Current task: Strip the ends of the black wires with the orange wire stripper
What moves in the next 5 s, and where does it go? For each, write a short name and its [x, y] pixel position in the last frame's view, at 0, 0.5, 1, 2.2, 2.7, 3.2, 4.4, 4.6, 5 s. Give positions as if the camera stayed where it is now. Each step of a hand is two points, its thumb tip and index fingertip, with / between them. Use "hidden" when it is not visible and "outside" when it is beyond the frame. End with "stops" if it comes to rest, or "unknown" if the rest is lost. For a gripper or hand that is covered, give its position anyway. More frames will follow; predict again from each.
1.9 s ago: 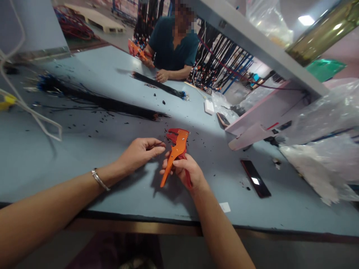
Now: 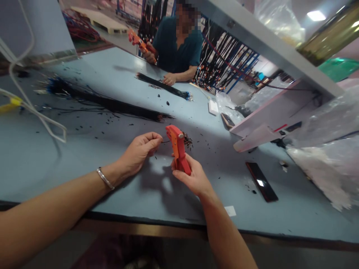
orange wire stripper: [178, 149] [179, 147] [170, 151] [168, 154] [169, 151] [175, 146] [182, 148] [181, 150] [179, 152]
short black wire piece: [165, 142] [169, 146] hidden hidden hidden [163, 142] [163, 136] stops
left hand: [165, 139]/[161, 143] [170, 144]/[168, 145] [171, 150]/[167, 154] [173, 154]/[171, 154] [171, 152]/[172, 151] [171, 143]/[169, 145] [163, 137]/[161, 140] [161, 133]/[159, 135] [162, 136]/[161, 138]
right hand: [174, 172]/[172, 161] [173, 171]/[171, 159] [175, 169]/[174, 152] [180, 166]/[180, 158] [179, 165]/[180, 160] [180, 162]/[179, 158] [182, 176]/[169, 164] [181, 176]/[169, 166] [180, 176]/[168, 167]

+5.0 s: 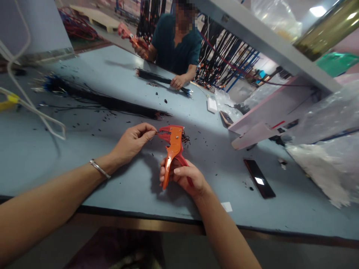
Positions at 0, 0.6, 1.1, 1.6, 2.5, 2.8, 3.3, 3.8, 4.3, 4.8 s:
orange wire stripper: [174, 148] [174, 149] [175, 148] [175, 149] [175, 149] [175, 149] [174, 149] [173, 150] [172, 149] [181, 145]
right hand: [175, 172]/[164, 163] [171, 174]/[163, 167] [171, 170]/[165, 168] [170, 170]/[166, 169] [168, 171]/[166, 171] [168, 170]/[167, 170] [169, 169]/[166, 169] [165, 169]/[167, 173] [164, 166]/[168, 173] [175, 162]/[169, 159]

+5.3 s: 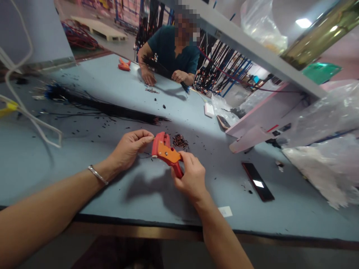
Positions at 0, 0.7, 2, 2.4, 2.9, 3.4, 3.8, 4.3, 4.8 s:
orange wire stripper: [169, 154] [159, 163] [163, 160] [165, 157] [165, 151] [177, 146] [177, 151] [174, 153] [173, 153]
short black wire piece: [154, 137] hidden hidden hidden hidden [163, 147] [160, 141] stops
left hand: [156, 138]/[154, 140] [161, 147]/[158, 146] [166, 158]/[165, 157] [168, 158]/[167, 157] [167, 151]/[165, 153] [165, 147]/[163, 151] [160, 143]/[158, 144] [157, 138]/[155, 142] [158, 140]/[155, 143]
right hand: [175, 167]/[177, 154] [171, 168]/[173, 154] [173, 166]/[174, 157] [172, 165]/[175, 161] [172, 163]/[173, 160] [173, 159]/[175, 160] [178, 169]/[169, 165] [175, 176]/[165, 170] [173, 178]/[164, 172]

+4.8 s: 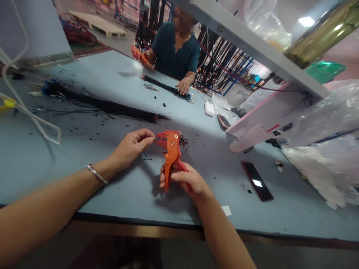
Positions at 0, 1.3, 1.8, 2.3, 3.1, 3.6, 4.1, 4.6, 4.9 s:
right hand: [171, 177]/[163, 171] [169, 176]/[163, 172] [170, 176]/[162, 172] [170, 172]/[164, 172] [168, 171]/[166, 173] [167, 171]/[166, 174] [168, 172]/[166, 174] [163, 171]/[167, 178] [161, 170]/[167, 179]

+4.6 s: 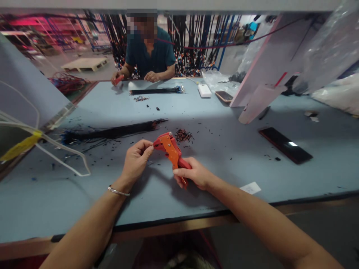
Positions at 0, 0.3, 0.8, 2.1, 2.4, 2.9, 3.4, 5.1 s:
orange wire stripper: [173, 153] [172, 153] [176, 148] [165, 157] [165, 157] [180, 145] [173, 151] [165, 160]
short black wire piece: [155, 146] [155, 146] [155, 144] hidden hidden [159, 148] [161, 152] hidden
left hand: [154, 147]/[154, 149] [154, 146]/[154, 149] [153, 145]/[153, 147] [154, 143]/[153, 145] [157, 145]/[156, 145] [157, 150]/[157, 154] [159, 153]/[158, 159] [166, 155]/[163, 155]
right hand: [171, 172]/[178, 177] [169, 172]/[178, 178] [173, 166]/[178, 170] [180, 166]/[177, 154] [180, 165]/[177, 153] [181, 164]/[174, 163] [176, 172]/[169, 169] [179, 166]/[177, 152]

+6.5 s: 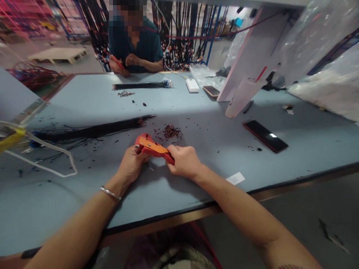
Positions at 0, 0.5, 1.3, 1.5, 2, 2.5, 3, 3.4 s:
orange wire stripper: [155, 149] [168, 138] [161, 148] [160, 149] [159, 150] [167, 143] [159, 150] [157, 151]
short black wire piece: hidden [153, 146] [142, 139] [144, 140] [144, 142] [127, 136] [142, 140] [141, 141]
left hand: [155, 150]/[149, 153] [152, 146]/[152, 147] [141, 142]/[139, 143] [141, 142]/[141, 144] [142, 144]/[142, 145] [130, 138]/[123, 144] [141, 143]/[140, 143] [140, 144]/[140, 146]
right hand: [168, 160]/[169, 154] [166, 159]/[165, 157] [166, 170]/[158, 167] [165, 171]/[157, 168] [164, 172]/[158, 170] [171, 158]/[160, 157] [166, 177]/[157, 171] [164, 180]/[155, 174]

